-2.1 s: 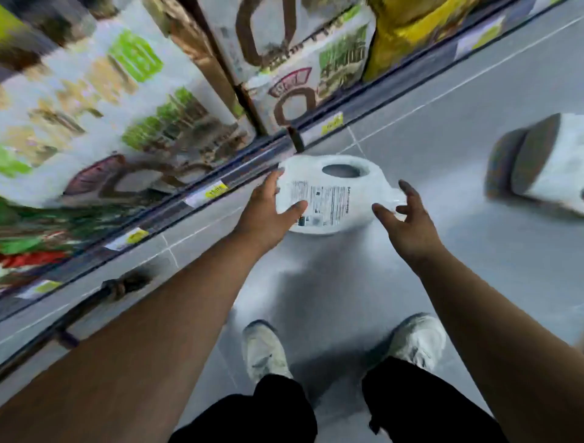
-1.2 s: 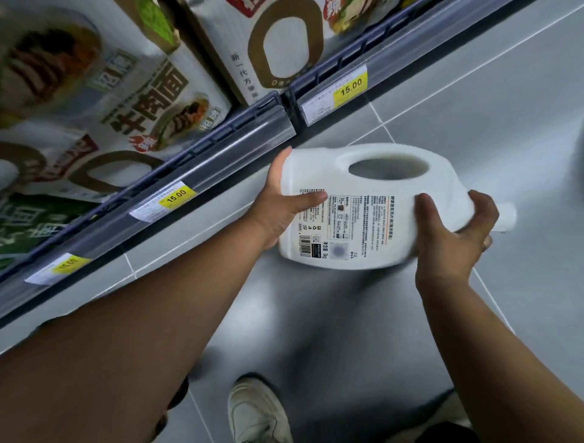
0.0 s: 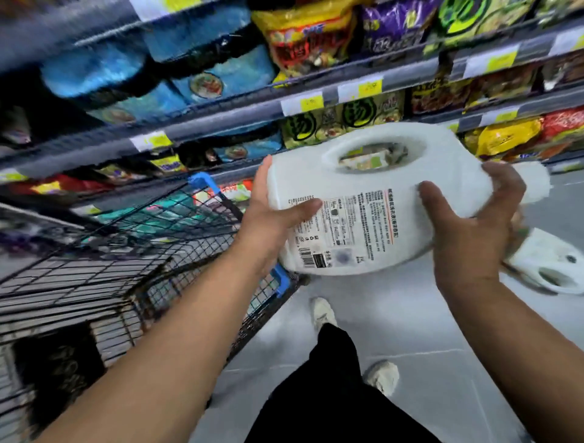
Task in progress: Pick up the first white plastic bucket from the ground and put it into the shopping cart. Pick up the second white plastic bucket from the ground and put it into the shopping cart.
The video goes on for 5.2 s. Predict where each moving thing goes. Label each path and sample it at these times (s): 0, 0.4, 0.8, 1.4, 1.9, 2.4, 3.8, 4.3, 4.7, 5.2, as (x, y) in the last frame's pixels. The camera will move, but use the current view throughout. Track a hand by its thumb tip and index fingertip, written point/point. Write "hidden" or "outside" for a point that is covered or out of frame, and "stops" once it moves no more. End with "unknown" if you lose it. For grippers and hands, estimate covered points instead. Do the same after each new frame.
white laundry detergent jug: (379, 198) (204, 240) (125, 279) (180, 266) (195, 263) (193, 274) stops
left hand: (317, 209)/(274, 159) (161, 262)/(110, 229) (97, 301)/(66, 279) (163, 283)/(140, 268) (181, 278)/(161, 266) (161, 225)/(148, 198) outside outside outside (560, 243)/(548, 222)
right hand: (420, 186)/(474, 166) (234, 215)/(269, 185) (145, 253)/(163, 229) (196, 246)/(211, 232) (205, 249)/(228, 228) (178, 229)/(208, 181) outside outside outside (575, 273)/outside

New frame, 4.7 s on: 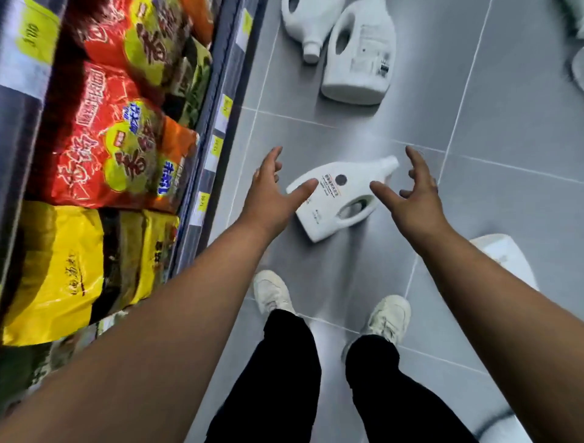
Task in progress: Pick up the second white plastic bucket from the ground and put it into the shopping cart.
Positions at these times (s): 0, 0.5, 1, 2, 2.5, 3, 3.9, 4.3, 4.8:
white laundry detergent jug: (338, 196) (338, 196) (338, 195) hidden hidden hidden hidden outside outside
left hand: (313, 181)/(278, 147) (315, 183)/(288, 167) (311, 192)/(291, 178) unknown
right hand: (373, 181)/(409, 144) (358, 188)/(381, 169) (351, 193)/(378, 170) unknown

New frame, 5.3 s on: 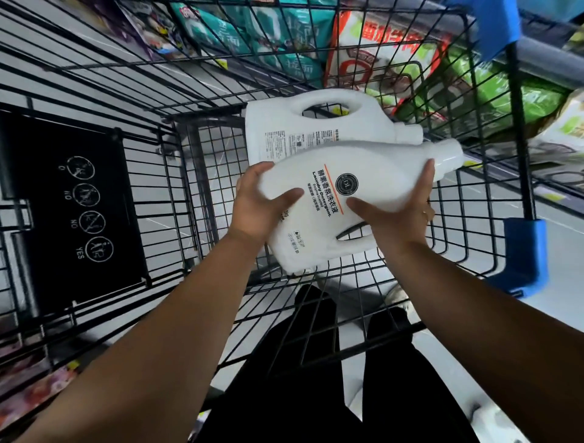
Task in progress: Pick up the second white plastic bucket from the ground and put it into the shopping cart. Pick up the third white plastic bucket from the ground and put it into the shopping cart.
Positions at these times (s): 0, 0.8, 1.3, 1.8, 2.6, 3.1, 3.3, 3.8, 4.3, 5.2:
white laundry detergent jug: (342, 201) (355, 224) stops
white laundry detergent jug: (531, 435) (531, 435) (531, 435) (531, 435) (531, 435) (531, 435) (531, 435) (519, 433) (525, 440) outside
left hand: (308, 190)/(278, 166) (434, 161)/(419, 104) unknown
right hand: (352, 200)/(432, 160) (485, 200)/(570, 155) unknown

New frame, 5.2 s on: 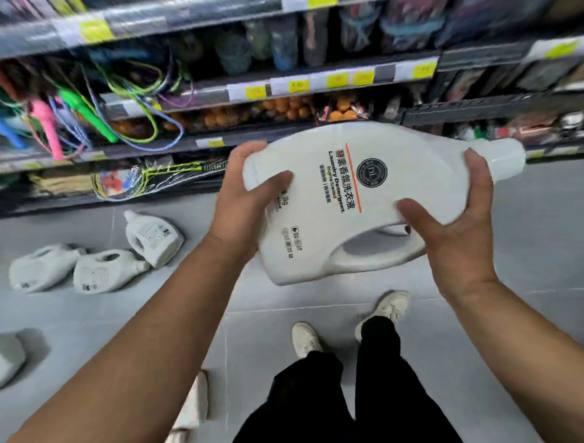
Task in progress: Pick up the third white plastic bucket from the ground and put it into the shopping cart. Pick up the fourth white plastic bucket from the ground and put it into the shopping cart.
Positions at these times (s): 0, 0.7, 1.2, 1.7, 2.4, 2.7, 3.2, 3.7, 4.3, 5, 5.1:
white laundry detergent jug: (360, 201) outside hidden outside outside outside outside outside outside hidden hidden

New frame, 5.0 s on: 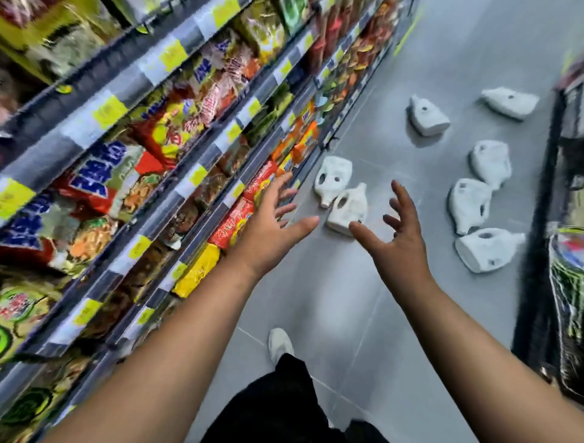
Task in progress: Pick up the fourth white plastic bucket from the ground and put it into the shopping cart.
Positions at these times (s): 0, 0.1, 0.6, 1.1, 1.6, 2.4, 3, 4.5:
white laundry detergent jug: (348, 210) (348, 210) (348, 210) (348, 210) (352, 211) (367, 170) (346, 80) outside
left hand: (322, 212)/(296, 170) (332, 181)/(311, 147) (372, 131)/(359, 115) (358, 168)/(346, 158) (349, 209)/(342, 199) (366, 166)/(347, 154) (350, 76)/(299, 64) unknown
right hand: (352, 218)/(397, 176) (364, 192)/(406, 156) (399, 141)/(424, 124) (370, 173)/(386, 166) (358, 208)/(369, 203) (374, 165)/(388, 158) (358, 68)/(366, 41) outside

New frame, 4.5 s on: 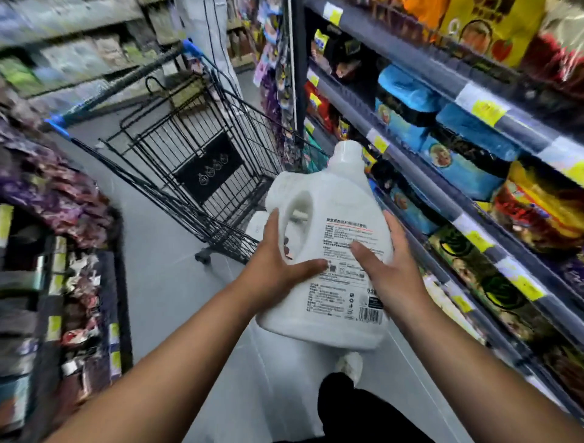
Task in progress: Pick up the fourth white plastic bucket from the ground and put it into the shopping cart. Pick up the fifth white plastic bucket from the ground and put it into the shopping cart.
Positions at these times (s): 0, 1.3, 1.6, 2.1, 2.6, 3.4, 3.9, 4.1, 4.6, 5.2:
white laundry detergent jug: (330, 256) (301, 215) (301, 209) (303, 217) (303, 217) hidden hidden hidden hidden hidden
left hand: (330, 265)/(288, 207) (290, 223)/(282, 194) (295, 208)/(292, 188) (326, 207)/(335, 176) (463, 428)/(514, 369) unknown
right hand: (352, 246)/(376, 215) (305, 220)/(327, 206) (303, 217)/(330, 208) (339, 227)/(378, 216) outside unknown

